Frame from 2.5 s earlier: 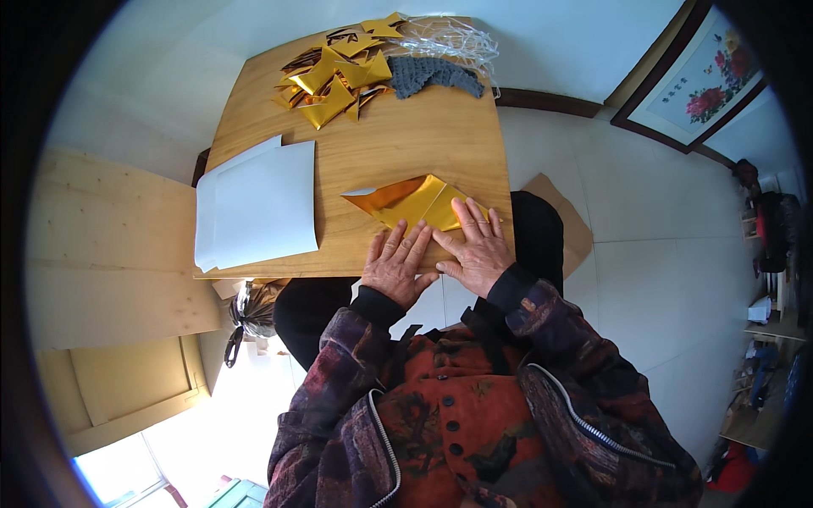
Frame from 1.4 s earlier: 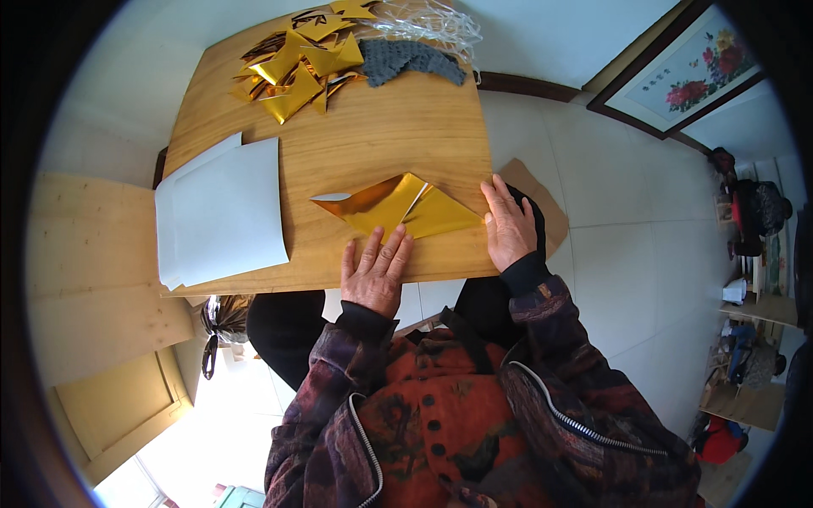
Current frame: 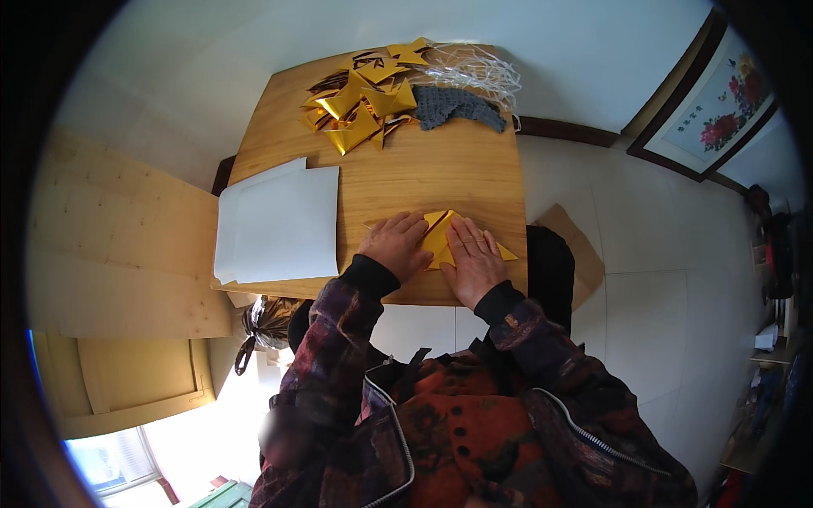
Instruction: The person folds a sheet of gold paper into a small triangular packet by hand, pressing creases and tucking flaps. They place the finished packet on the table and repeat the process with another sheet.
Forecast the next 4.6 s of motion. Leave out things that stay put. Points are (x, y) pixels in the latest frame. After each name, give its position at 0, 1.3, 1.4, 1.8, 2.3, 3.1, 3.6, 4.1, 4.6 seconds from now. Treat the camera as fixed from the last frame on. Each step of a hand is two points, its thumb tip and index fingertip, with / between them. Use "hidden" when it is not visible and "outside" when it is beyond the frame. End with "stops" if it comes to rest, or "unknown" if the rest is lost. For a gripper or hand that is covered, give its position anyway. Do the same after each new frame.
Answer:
folded gold foil paper: (440, 237) (437, 270) (438, 272) (445, 248) (441, 254) (436, 267) (430, 260) (442, 261) (442, 251)
left hand: (426, 254)/(422, 218) (421, 285)/(421, 279) (422, 295)/(422, 289) (415, 251)/(414, 250) (425, 281)/(427, 274) (421, 303)/(426, 291) (424, 298)/(426, 290) (421, 293)/(425, 285) (416, 270)/(413, 268)
right hand: (446, 265)/(451, 228) (467, 258)/(468, 257) (467, 265)/(467, 264) (469, 239)/(469, 233) (470, 264)/(468, 255) (450, 284)/(451, 240) (430, 279)/(427, 242) (473, 271)/(474, 239) (474, 283)/(471, 259)

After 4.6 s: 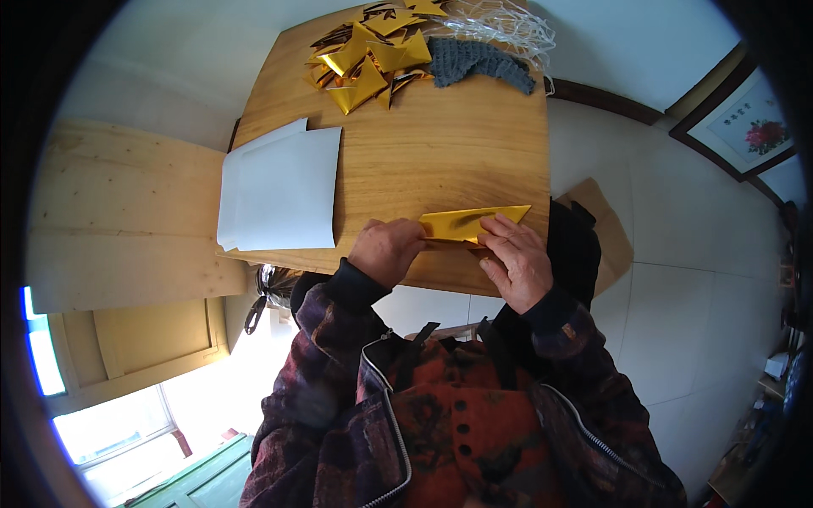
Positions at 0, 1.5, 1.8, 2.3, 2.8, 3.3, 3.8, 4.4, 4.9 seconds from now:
folded gold foil paper: (451, 226) (453, 233) (453, 234) (445, 235) (444, 233) (444, 231) (447, 224) (449, 211) (446, 208)
left hand: (420, 246)/(417, 243) (426, 231)/(428, 221) (425, 231)/(428, 220) (427, 230)/(428, 219) (425, 227)/(427, 216) (426, 225)/(429, 216) (437, 243)/(433, 218) (431, 232)/(426, 221) (433, 234)/(423, 212)
right hand: (484, 265)/(483, 238) (489, 258)/(482, 235) (489, 258)/(482, 236) (459, 289)/(456, 234) (462, 283)/(457, 228) (460, 279)/(457, 226) (463, 266)/(459, 222) (449, 254)/(451, 212) unknown

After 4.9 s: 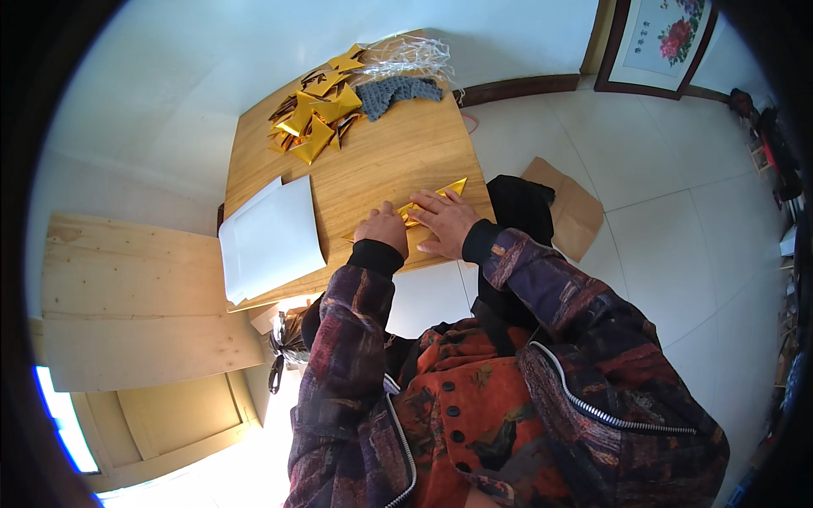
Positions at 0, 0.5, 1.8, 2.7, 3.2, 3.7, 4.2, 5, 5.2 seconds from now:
left hand: (404, 237)/(391, 223) (442, 255)/(403, 214) (450, 267)/(409, 217) (452, 259)/(414, 214) (432, 259)/(415, 223) (425, 261)/(414, 228) (427, 262)/(408, 223) (427, 255)/(409, 219) (426, 255)/(409, 217)

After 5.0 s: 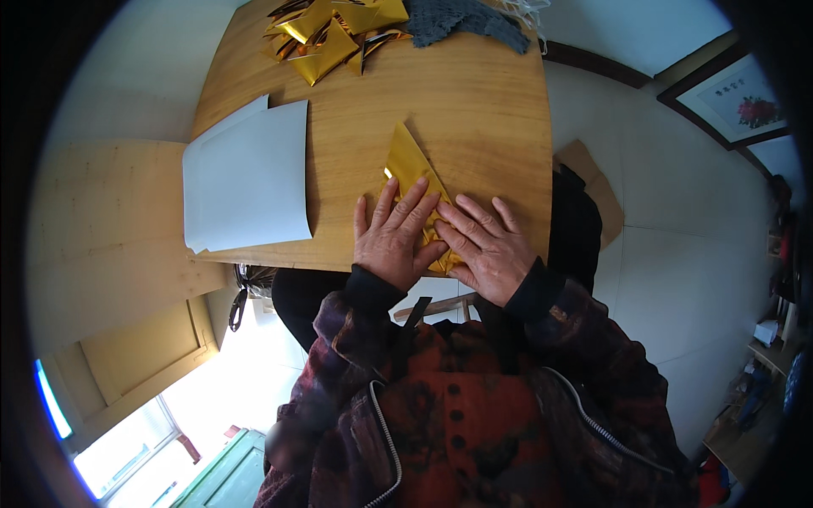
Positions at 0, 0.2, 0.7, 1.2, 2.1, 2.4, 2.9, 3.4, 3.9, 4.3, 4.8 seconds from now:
left hand: (444, 246)/(433, 194) (443, 245)/(434, 191) (438, 225)/(434, 179) (434, 236)/(436, 185) (421, 229)/(434, 189) (421, 231)/(433, 190) (448, 240)/(434, 189) (436, 245)/(434, 191) (422, 239)/(435, 193) stops
right hand: (454, 271)/(441, 226) (458, 272)/(442, 229) (482, 270)/(450, 232) (490, 248)/(464, 236) (457, 202)/(466, 206) (461, 215)/(465, 212) (488, 253)/(476, 250) (469, 231)/(476, 227) (460, 218)/(470, 214) stops

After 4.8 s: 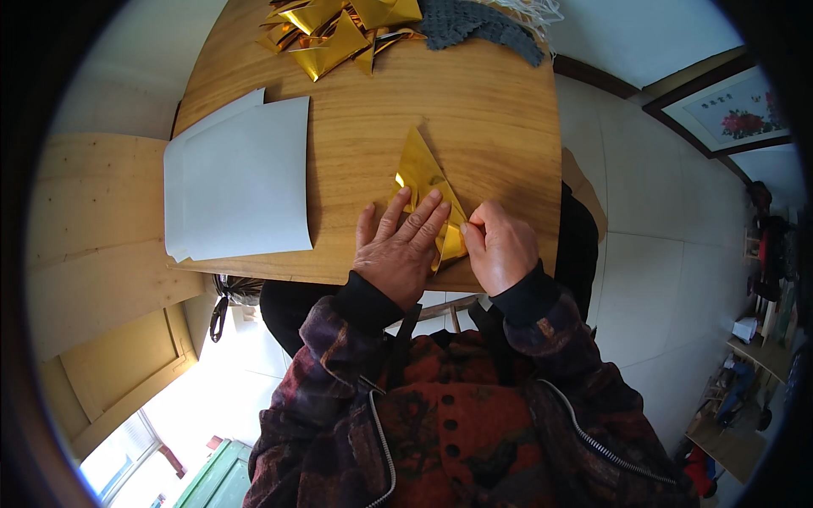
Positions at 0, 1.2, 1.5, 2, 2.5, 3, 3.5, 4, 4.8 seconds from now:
left hand: (429, 251)/(444, 206) (434, 246)/(454, 210) (429, 241)/(451, 207) (429, 244)/(449, 209) (435, 248)/(456, 208) (437, 249)/(456, 206) (430, 240)/(450, 205) (424, 225)/(447, 198) (424, 229)/(448, 201)
right hand: (466, 226)/(477, 227) (469, 222)/(477, 220) (465, 273)/(463, 239) (445, 297)/(447, 249) (448, 300)/(444, 249) (448, 302)/(444, 246) (441, 298)/(436, 250) (426, 329)/(419, 286) (452, 304)/(455, 258)

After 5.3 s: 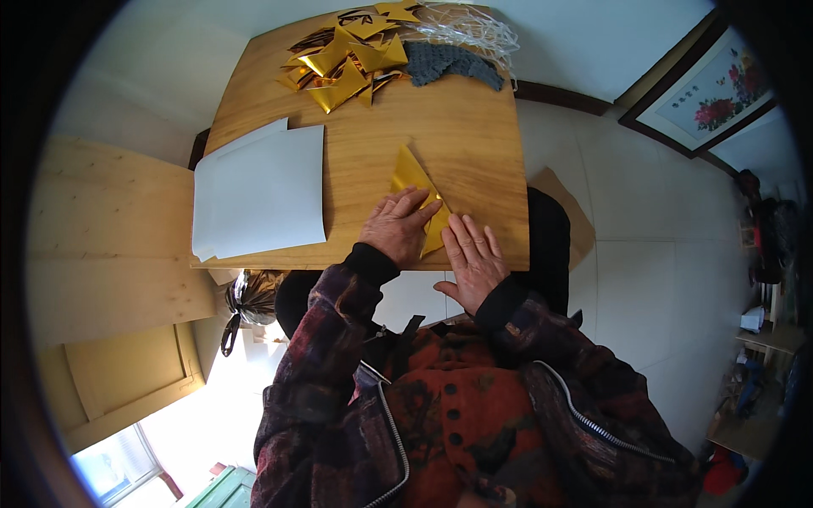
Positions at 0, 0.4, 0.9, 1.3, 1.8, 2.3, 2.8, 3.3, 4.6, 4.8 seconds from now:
folded gold foil paper: (420, 197) (422, 201) (425, 223) (436, 239) (425, 246) (409, 238) (430, 245) (422, 248) (432, 247) (427, 253)
left hand: (421, 224)/(436, 203) (423, 217)/(434, 199) (427, 217)/(419, 194) (429, 230)/(411, 222) (410, 273)/(411, 241) (387, 221)/(380, 220) (412, 267)/(418, 253) (404, 241)/(412, 220) (420, 301)/(426, 247) (418, 302)/(424, 249)
right hand: (438, 287)/(445, 230) (446, 283)/(450, 240) (463, 306)/(461, 285) (473, 267)/(475, 254) (447, 226)/(445, 222) (453, 233)/(440, 224) (454, 232)/(440, 220) (452, 231)/(436, 223) (445, 234)/(442, 218) (435, 281)/(425, 227)

